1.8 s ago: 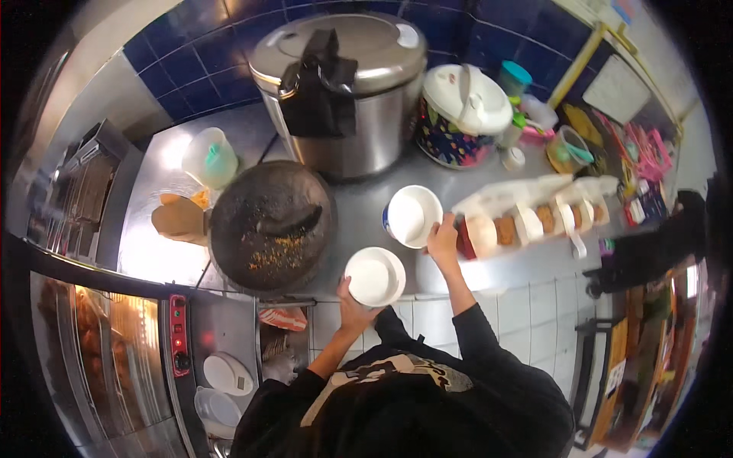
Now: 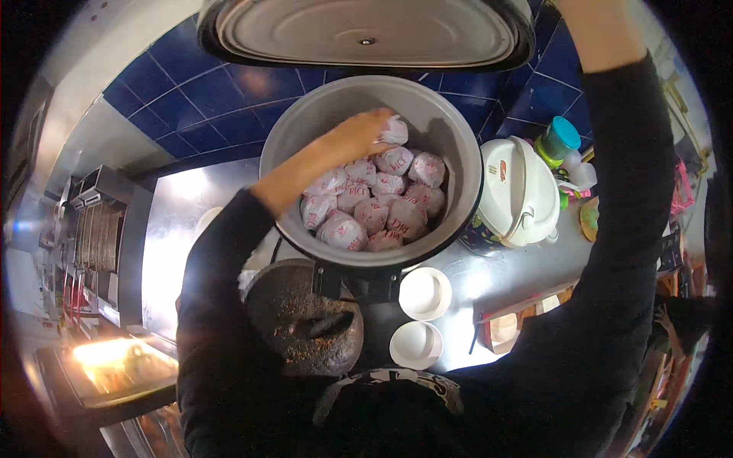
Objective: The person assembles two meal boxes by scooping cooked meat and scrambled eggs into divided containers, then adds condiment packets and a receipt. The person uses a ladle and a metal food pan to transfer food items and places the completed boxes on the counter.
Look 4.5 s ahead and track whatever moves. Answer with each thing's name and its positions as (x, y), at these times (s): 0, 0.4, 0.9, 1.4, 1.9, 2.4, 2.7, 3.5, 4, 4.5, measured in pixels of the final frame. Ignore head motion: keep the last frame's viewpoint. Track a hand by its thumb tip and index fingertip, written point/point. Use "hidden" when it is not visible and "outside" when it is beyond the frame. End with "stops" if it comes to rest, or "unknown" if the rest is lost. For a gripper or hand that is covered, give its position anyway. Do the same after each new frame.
large steel rice cooker lid: hidden (377, 153) (374, 174) stops
rice packet in red-printed paper wrapper: (391, 131) (231, 342) (407, 367) (401, 322) (403, 328) (393, 335) (391, 332) (418, 340) (396, 343) (405, 336)
left hand: (389, 151)/(390, 120) (218, 372)/(207, 307) (397, 383)/(386, 365) (391, 323)/(403, 314) (388, 322)/(399, 315) (390, 336)/(395, 326) (385, 339)/(401, 327) (394, 345)/(395, 341) (377, 343)/(375, 335) (392, 357)/(398, 337)

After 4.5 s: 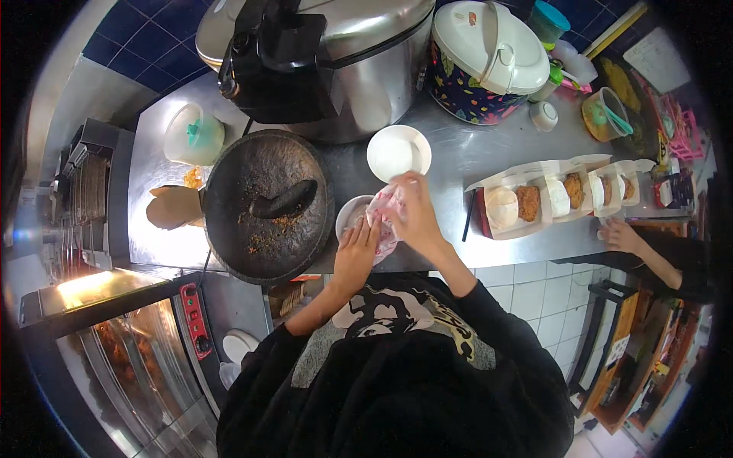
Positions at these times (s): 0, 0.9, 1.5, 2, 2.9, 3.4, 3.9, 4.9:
large steel rice cooker lid: (315, 21) (315, 21) (315, 21) (315, 21) outside outside (327, 7) (322, 14)
rice packet in red-printed paper wrapper: (385, 218) (374, 220) (326, 205) (189, 222) hidden hidden (161, 203) (161, 203)
rice packet in red-printed paper wrapper: hidden hidden hidden hidden hidden (278, 28) (140, 269) (413, 210)
left hand: (371, 245)/(375, 218) (374, 250)/(378, 227) (307, 204)/(296, 172) (165, 218)/(164, 215) (243, 30)/(258, 11) (265, 47)/(271, 18) (123, 260)/(135, 240) (374, 220)/(387, 194)
right hand: (393, 203)/(396, 189) (379, 221)/(376, 212) (322, 180)/(323, 178) (297, 201)/(279, 179) unknown

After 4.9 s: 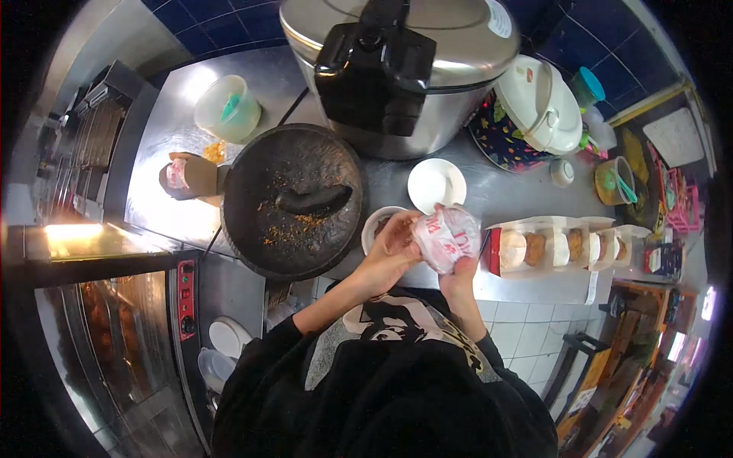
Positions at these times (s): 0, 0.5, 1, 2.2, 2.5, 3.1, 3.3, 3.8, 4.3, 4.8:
rice packet in red-printed paper wrapper: (447, 238) (433, 231) (419, 201) (412, 179) (419, 164) (451, 176) (437, 186) (420, 183) (418, 186) (391, 196)
left hand: (413, 240)/(423, 218) (393, 198)/(396, 185) (400, 186)/(418, 185) (390, 203)/(383, 180) (402, 182)/(402, 170) (415, 158)/(413, 142) (419, 191)/(423, 170) (415, 232)/(421, 200) (423, 219)/(422, 203) (427, 233)/(385, 187)
right hand: (463, 259)/(454, 210) (457, 259)/(446, 217) (439, 227)/(459, 196) (399, 192)/(405, 183) (434, 175)/(441, 173) (488, 147)/(492, 151) (467, 157)/(473, 158) (419, 204)/(417, 196) (431, 190)/(426, 172) (425, 233)/(417, 219)

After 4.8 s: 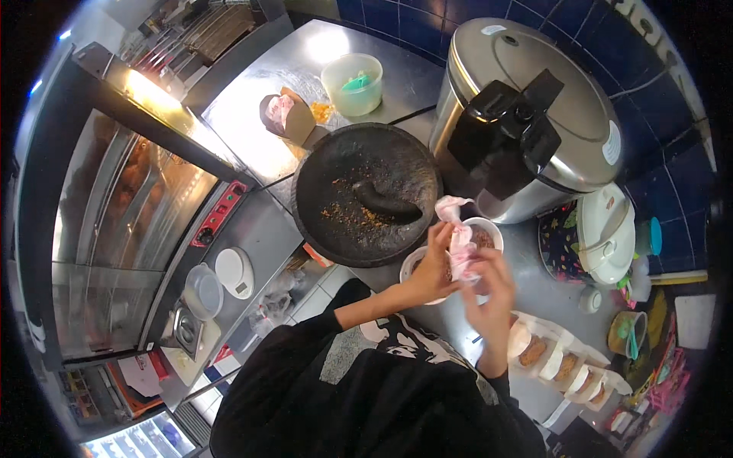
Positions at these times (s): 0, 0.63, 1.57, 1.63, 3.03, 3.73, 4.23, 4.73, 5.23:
rice packet in red-printed paper wrapper: (459, 238) (294, 124) (282, 113) stops
stack of white divided trays: hidden hidden hidden hidden (151, 419) (291, 387) (383, 324) (409, 279) (422, 304)
white divided tray: hidden hidden hidden hidden hidden (445, 319) (427, 266) (431, 275) (431, 275)
left hand: (465, 285)/(457, 228) (245, 209)/(221, 188) (206, 312)/(198, 310) (215, 328)/(206, 326) (205, 397)/(211, 371) (284, 361)/(310, 318) (369, 288)/(403, 257) (407, 257)/(428, 238) (407, 290)/(441, 260)
right hand: (469, 283)/(470, 268) (303, 129)/(303, 113) unknown

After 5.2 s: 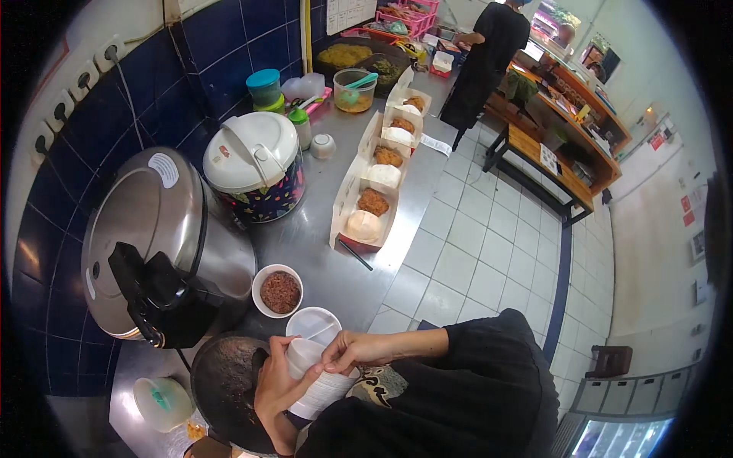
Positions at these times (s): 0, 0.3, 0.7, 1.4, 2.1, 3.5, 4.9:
stack of white divided trays: (317, 378) (317, 381) (315, 386) (311, 395) (313, 405) (329, 405) (309, 386)
white divided tray: hidden hidden hidden (289, 281) (274, 291) (274, 290) hidden
left hand: (321, 369)/(290, 341) (320, 373)/(288, 338) (316, 374)/(286, 344) (297, 382)/(289, 365) (292, 388)/(285, 373) (312, 387)/(301, 367) (305, 369)/(289, 354)
right hand: (325, 371)/(328, 376) (328, 374)/(326, 377) (325, 375)/(324, 379) (295, 318)/(287, 306) (279, 323)/(273, 311) (272, 319)/(277, 314) unknown

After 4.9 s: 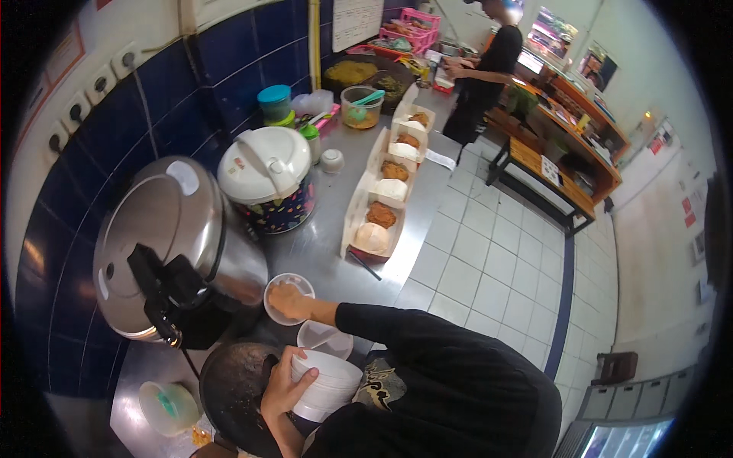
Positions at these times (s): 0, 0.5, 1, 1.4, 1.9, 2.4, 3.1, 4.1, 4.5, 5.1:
stack of white divided trays: (325, 385) (322, 384) (319, 389) (319, 396) (332, 407) (375, 441) hidden hidden hidden hidden
left hand: (317, 372)/(301, 357) (316, 369)/(302, 356) (308, 376)/(296, 362) (309, 382)/(296, 369) (326, 423)/(300, 389) (367, 457)/(349, 439) outside outside outside outside

